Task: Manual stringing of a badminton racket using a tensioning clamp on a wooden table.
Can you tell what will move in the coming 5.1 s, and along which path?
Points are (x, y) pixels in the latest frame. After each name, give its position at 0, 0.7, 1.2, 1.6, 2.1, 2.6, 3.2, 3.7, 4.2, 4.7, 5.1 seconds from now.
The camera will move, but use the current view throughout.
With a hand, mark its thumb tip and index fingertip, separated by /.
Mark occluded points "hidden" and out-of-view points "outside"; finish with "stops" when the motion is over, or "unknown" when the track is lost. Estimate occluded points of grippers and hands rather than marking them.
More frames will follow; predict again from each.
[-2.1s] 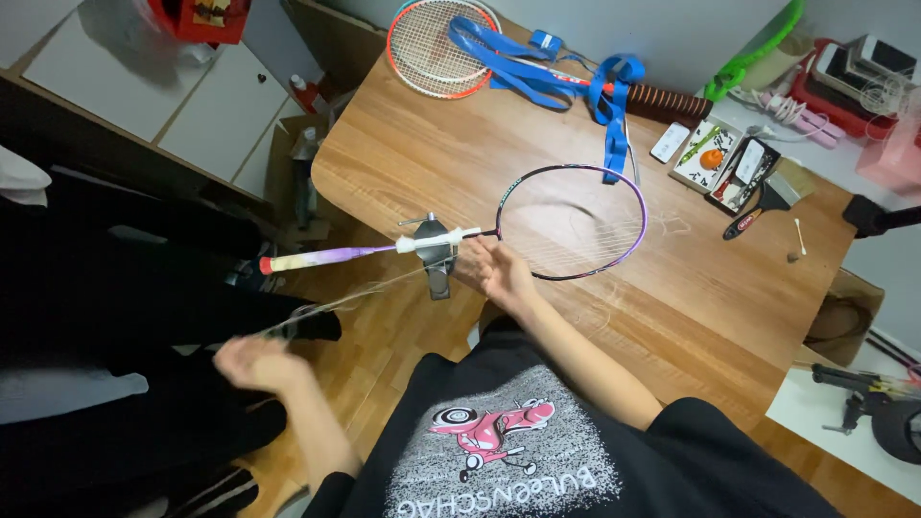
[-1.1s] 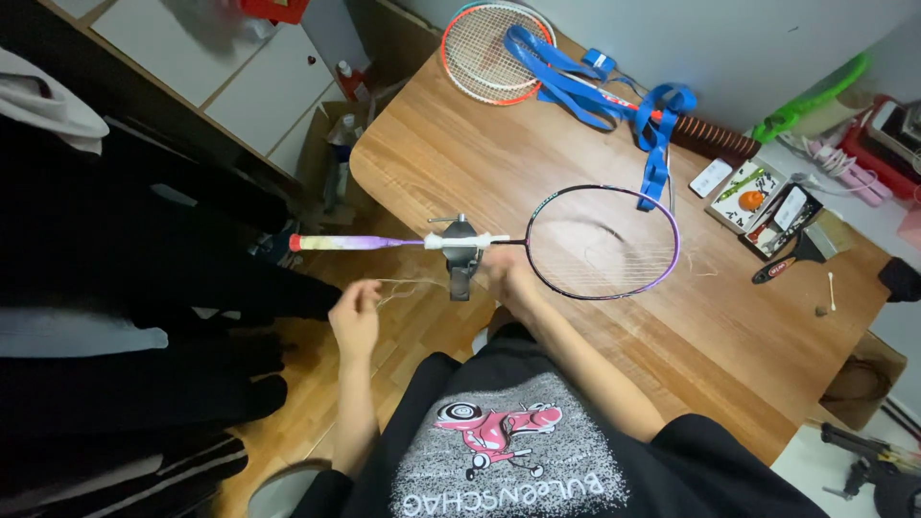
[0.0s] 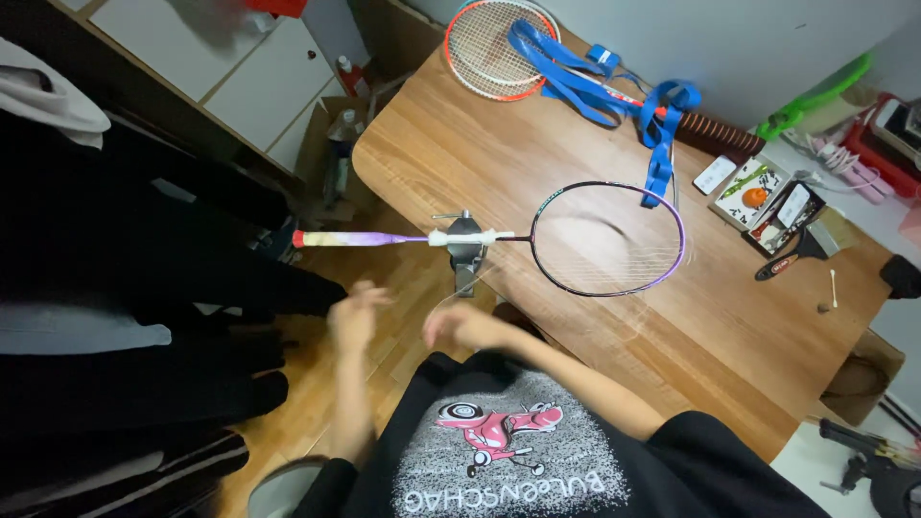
thin white racket string: (458, 292) (480, 273) (492, 278) (481, 286) (556, 277) (714, 283) (388, 322) (466, 307) (395, 308) (478, 283) (476, 257)
left hand: (366, 285)/(385, 297) (315, 283)/(319, 284) (490, 287)/(502, 297) (476, 273)/(483, 286) (456, 270)/(464, 284) (429, 261)/(436, 274) (247, 418)/(251, 410) (453, 311)/(466, 314) (265, 357)/(274, 348) (476, 298)/(483, 309) (442, 274)/(450, 281)
right hand: (446, 336)/(432, 343) (501, 268)/(498, 275) (480, 306)/(475, 312) (585, 327)/(568, 305) (680, 251)/(664, 240) outside (475, 286)/(471, 279) (429, 384)/(431, 394) (502, 243)/(491, 243) (448, 331)/(447, 342) (551, 322)/(544, 332)

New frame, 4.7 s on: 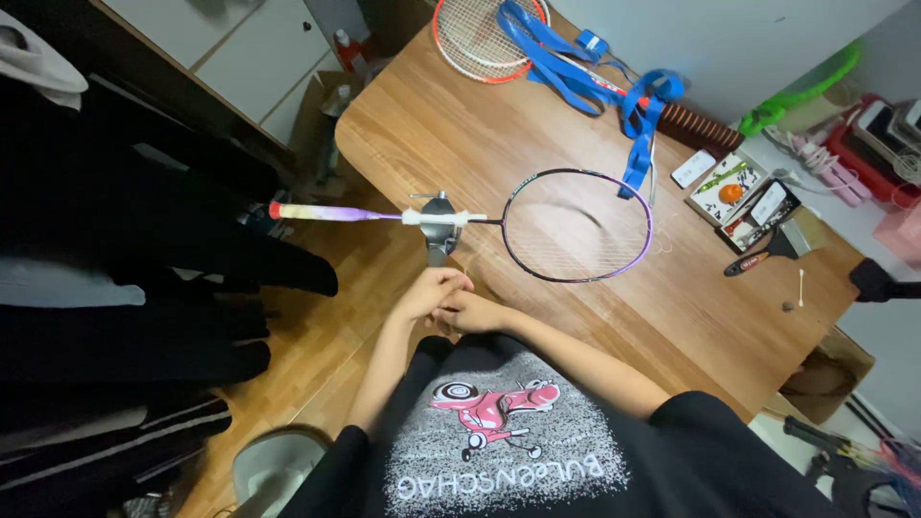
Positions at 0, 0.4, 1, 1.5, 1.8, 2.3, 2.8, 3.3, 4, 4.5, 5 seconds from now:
thin white racket string: (466, 268) (466, 242) (541, 246) (443, 245) (517, 244) (673, 256) (682, 281) (601, 314) (594, 299) (626, 289) (617, 287)
left hand: (463, 283)/(469, 294) (430, 257)/(438, 265) (423, 263)/(431, 271) (356, 266)/(362, 261) (350, 280)/(357, 277) (348, 293)/(355, 289) (407, 288)/(403, 275) (594, 289)/(597, 294) (602, 285)/(608, 291) (631, 274)/(632, 270) (623, 267)/(625, 273)
right hand: (433, 315)/(432, 325) (537, 310)/(529, 321) (687, 242)/(687, 240) (720, 279)/(708, 290) (639, 231)/(633, 230) (780, 296)/(784, 293) (731, 304)/(737, 296) (603, 345)/(600, 340) (631, 269)/(626, 265) (650, 283)/(649, 275) (647, 278)/(650, 270)

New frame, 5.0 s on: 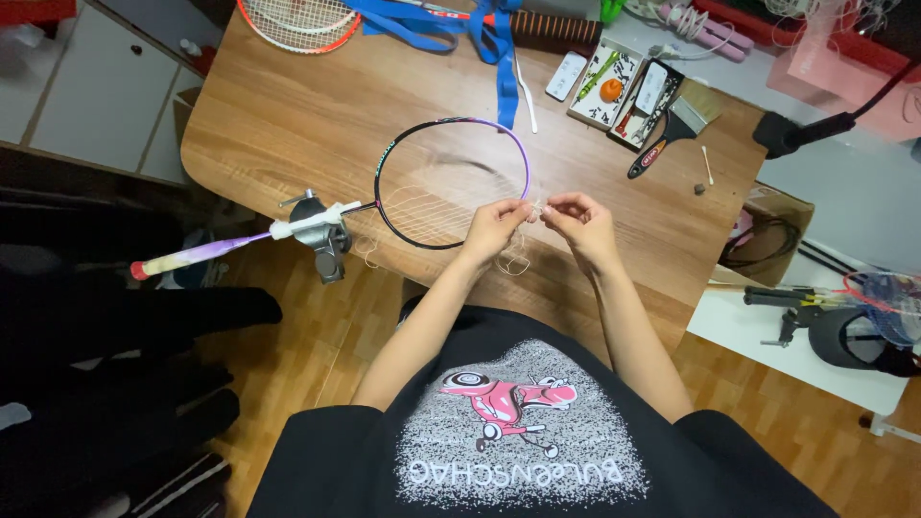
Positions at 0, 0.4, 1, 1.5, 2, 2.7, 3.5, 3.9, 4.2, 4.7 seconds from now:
left hand: (527, 207)/(533, 212) (526, 212)/(534, 210) (521, 207)/(526, 204) (516, 206)/(524, 206) (513, 207)/(520, 207) (517, 209)/(522, 205) (520, 211)/(522, 206) (517, 211)/(518, 210) (523, 236)/(522, 240) (506, 212)/(512, 206)
right hand: (550, 211)/(552, 202) (542, 209)/(549, 199) (549, 204)/(553, 199) (540, 213)/(538, 204) (537, 203)/(543, 195) (533, 205)/(535, 199) (529, 208)/(526, 197) (534, 208)/(533, 202) (544, 207)/(540, 200) (546, 211)/(545, 201)

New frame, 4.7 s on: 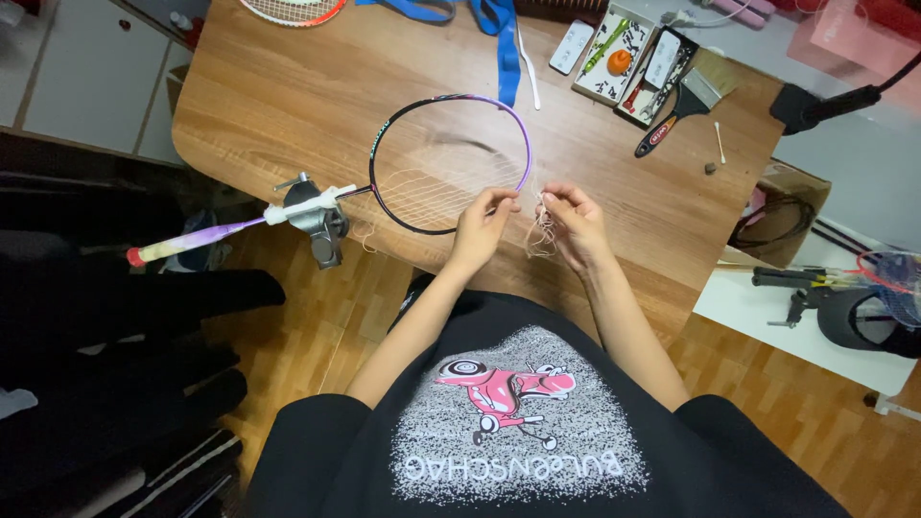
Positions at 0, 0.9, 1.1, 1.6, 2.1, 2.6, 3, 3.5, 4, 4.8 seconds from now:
thin white racket string: (541, 226) (545, 211) (543, 206) (536, 216) (504, 219) (483, 212) (474, 204) (479, 204) (484, 206) (482, 220)
left hand: (509, 200)/(516, 193) (535, 203)/(537, 202) (533, 202)/(535, 202) (526, 208)/(528, 204) (496, 200)/(505, 197) (476, 198)/(480, 186) (470, 197)/(470, 181) (473, 193)/(477, 186) (478, 196)/(478, 195) (454, 201)/(456, 202)
right hand: (551, 199)/(550, 188) (564, 212)/(564, 209) (574, 198)/(579, 199) (580, 192)/(561, 190) (507, 204)/(507, 199) (486, 190)/(484, 187) (487, 185)/(484, 183) (484, 188)/(486, 186) (489, 191)/(484, 185) (485, 207)/(482, 210)

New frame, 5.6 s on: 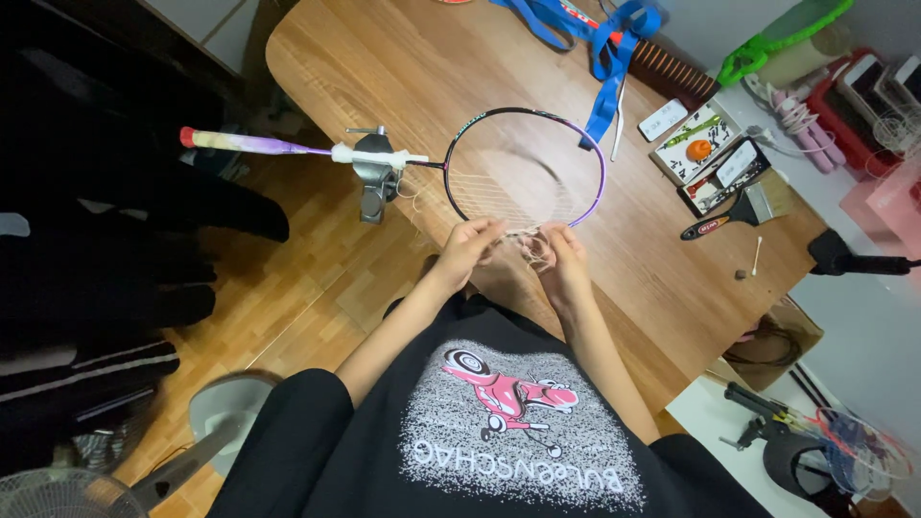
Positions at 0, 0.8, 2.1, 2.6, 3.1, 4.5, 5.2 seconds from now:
thin white racket string: (528, 242) (527, 225) (487, 233) (487, 235) (506, 230) (417, 225) (379, 233)
left hand: (500, 225)/(501, 239) (485, 246)/(488, 187) (482, 234)/(484, 229) (471, 218)/(481, 221) (458, 216)/(462, 214) (295, 344)/(298, 342) (357, 245)/(354, 228)
right hand: (549, 229)/(544, 228) (562, 212)/(549, 217) (491, 240)/(492, 236) (503, 239)/(499, 237) (566, 205)/(559, 207) (427, 206)/(412, 212) (386, 274)/(381, 263)

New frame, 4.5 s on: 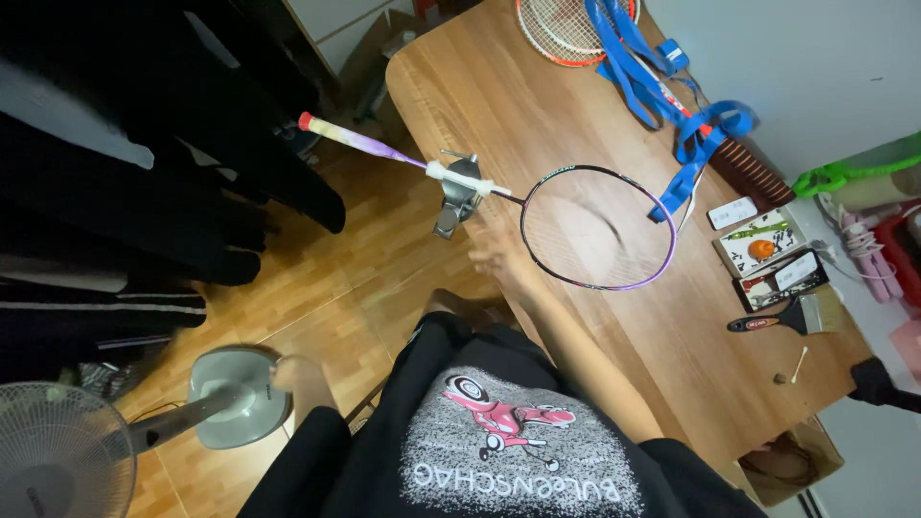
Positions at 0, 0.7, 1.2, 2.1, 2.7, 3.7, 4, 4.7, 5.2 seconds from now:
thin white racket string: (482, 245) (449, 242) (452, 253) (506, 231) (568, 243) (579, 247) (623, 248) (719, 289) (715, 287)
left hand: (333, 326)/(335, 325) (425, 248)/(427, 231) (380, 259)/(390, 259) (467, 230)/(472, 243) (467, 227)/(474, 239) (474, 227)/(481, 233) (518, 232)/(520, 230) (699, 273)/(698, 268) (696, 274)/(698, 262)
right hand: (504, 229)/(486, 231) (447, 281)/(444, 269) (510, 224)/(507, 221) (659, 270)/(644, 248) (684, 252)/(681, 251) (685, 255)/(680, 257) (731, 263)/(728, 264) (713, 276)/(713, 272) (704, 275)/(714, 282)

